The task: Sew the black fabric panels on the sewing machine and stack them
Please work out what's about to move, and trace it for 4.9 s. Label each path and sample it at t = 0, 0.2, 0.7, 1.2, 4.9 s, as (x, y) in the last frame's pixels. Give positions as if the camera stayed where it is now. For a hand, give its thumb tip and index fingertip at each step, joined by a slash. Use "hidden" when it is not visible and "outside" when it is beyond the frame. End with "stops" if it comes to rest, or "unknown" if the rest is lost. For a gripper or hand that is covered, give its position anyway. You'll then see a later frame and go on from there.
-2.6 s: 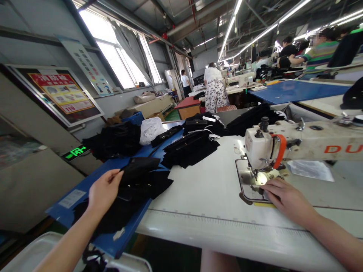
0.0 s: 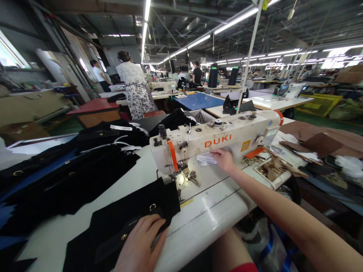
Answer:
black fabric panel with zipper: (124, 225) (122, 228) (120, 231) (121, 230) (130, 211)
white label strip: (209, 156) (205, 168) (186, 181) (164, 196) (155, 190)
left hand: (165, 231)/(165, 223) (166, 230)/(165, 216) (161, 212)/(172, 201) (157, 200)/(164, 198) (174, 197)/(176, 186)
right hand: (211, 154)/(208, 154) (206, 172)/(202, 174) (176, 204)/(173, 206) (176, 215)/(172, 209) (181, 172)/(181, 174)

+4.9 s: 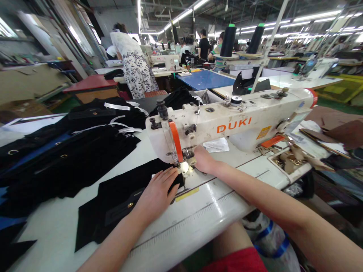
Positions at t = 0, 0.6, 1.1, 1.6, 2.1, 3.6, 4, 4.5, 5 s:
black fabric panel with zipper: (129, 198) (129, 193) (119, 212) (95, 205) (59, 156) (65, 164) stops
black fabric panel with zipper: (11, 253) (11, 253) (11, 253) (11, 253) (11, 253) (57, 241) (116, 219) (119, 218) (122, 215)
white label strip: (157, 175) (155, 170) (144, 156) (129, 138) (113, 118) stops
left hand: (177, 184)/(180, 172) (176, 180)/(178, 169) (169, 194)/(172, 178) (67, 225)/(84, 201) (74, 161)/(71, 148) (113, 225)/(126, 206) (160, 206)/(170, 194) (172, 215)/(170, 193) (172, 207)/(171, 186)
right hand: (186, 158)/(185, 160) (182, 182)/(184, 184) (184, 184)/(184, 186) (184, 187)/(181, 191) (187, 186)/(182, 189) (185, 186)/(182, 189) (219, 149)/(216, 148) stops

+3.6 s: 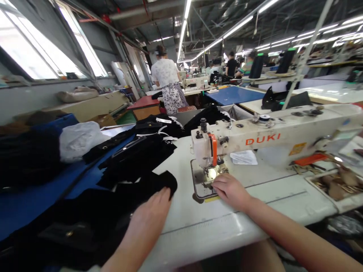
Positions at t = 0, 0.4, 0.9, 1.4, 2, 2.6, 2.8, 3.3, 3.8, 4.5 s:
black fabric panel with zipper: (136, 202) (165, 201) (167, 200) (169, 198) (171, 197) (170, 195) (171, 192) (171, 192) (170, 196) (175, 188)
black fabric panel with zipper: (65, 230) (127, 205) stops
white label strip: hidden hidden (242, 156) (241, 157) (208, 198) (201, 182) (194, 180) (193, 181) (186, 184) (191, 177)
left hand: (163, 204)/(170, 193) (193, 201)/(200, 194) (202, 211)/(200, 192) (203, 204)/(202, 186) (197, 202)/(205, 195) (194, 186)/(202, 187) (197, 187)/(205, 188) (199, 187)/(206, 186) (204, 193)/(206, 184) (208, 186)/(211, 177)
right hand: (214, 188)/(212, 191) (247, 160)/(244, 159) (249, 158)/(245, 159) (248, 158)/(245, 159) (208, 195)/(203, 193) (210, 203)/(206, 200) (210, 202)/(206, 199) (211, 203)/(206, 199) (210, 189)/(208, 188) (213, 179)/(212, 180)

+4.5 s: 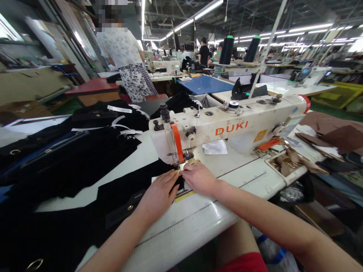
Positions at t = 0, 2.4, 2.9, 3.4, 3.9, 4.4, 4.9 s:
black fabric panel with zipper: (132, 198) (71, 159) (66, 165) stops
black fabric panel with zipper: (34, 246) (34, 246) outside (81, 225) (126, 214) (128, 216) (118, 222)
white label strip: (157, 179) (85, 131) hidden hidden hidden hidden hidden
white label strip: hidden hidden hidden hidden hidden (218, 147) (200, 172)
left hand: (177, 185)/(181, 175) (69, 163)/(62, 152) outside (127, 219)/(138, 200) (142, 235)/(164, 216) (151, 229)/(167, 217) (166, 219)/(167, 205)
right hand: (183, 176)/(183, 177) (186, 181)/(183, 185) (186, 183)/(182, 186) (216, 161)/(210, 160) (221, 151)/(220, 153) (222, 147)/(220, 150) (212, 174)/(209, 177)

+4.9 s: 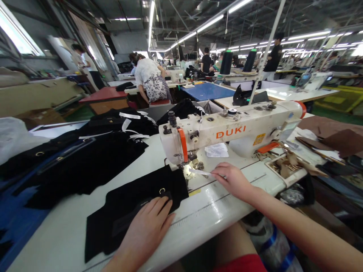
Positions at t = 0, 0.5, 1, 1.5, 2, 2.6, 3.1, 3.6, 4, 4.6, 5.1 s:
black fabric panel with zipper: (136, 208) (132, 208) (128, 211) (130, 207) (131, 206) (132, 206) (134, 204) (136, 201) (138, 200) (139, 198) (138, 196)
white label strip: (202, 173) (185, 178) (167, 184) (169, 181) (166, 181) (167, 182) (159, 183) (161, 181) (162, 179) (162, 178) (162, 174)
left hand: (172, 215)/(173, 203) (176, 195)/(181, 190) (162, 186)/(167, 186) (170, 185)/(178, 183) (173, 185)/(180, 184) (173, 187)/(180, 184) (179, 192)/(182, 181) (181, 187)/(182, 177) (181, 185)/(184, 176) (181, 185)/(184, 175) (181, 180)/(182, 171)
right hand: (214, 175)/(211, 178) (182, 188)/(181, 192) (178, 205)/(174, 196) (183, 206)/(179, 201) (184, 205)/(179, 201) (185, 205)/(181, 203) (186, 183)/(186, 183) (186, 179)/(187, 180) stops

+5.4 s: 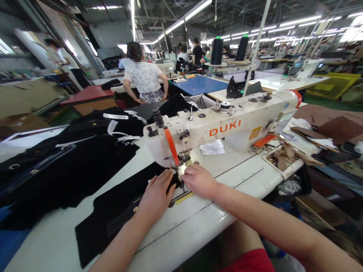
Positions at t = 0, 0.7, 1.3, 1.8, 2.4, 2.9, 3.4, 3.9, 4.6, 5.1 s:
black fabric panel with zipper: (128, 208) (97, 191) (70, 177) (63, 180) stops
black fabric panel with zipper: hidden hidden hidden hidden hidden (66, 266) (107, 236) (108, 235) (106, 240) (116, 230)
white label strip: hidden hidden hidden hidden hidden hidden hidden (212, 147) (168, 187) (173, 185)
right hand: (184, 181)/(186, 183) (185, 185)/(182, 188) (186, 186)/(183, 189) (185, 191)/(183, 189) (186, 187)/(183, 189) (206, 166)/(200, 166) (216, 152)/(215, 154) (218, 149)/(215, 151) (181, 198)/(176, 197) (183, 205)/(178, 203)

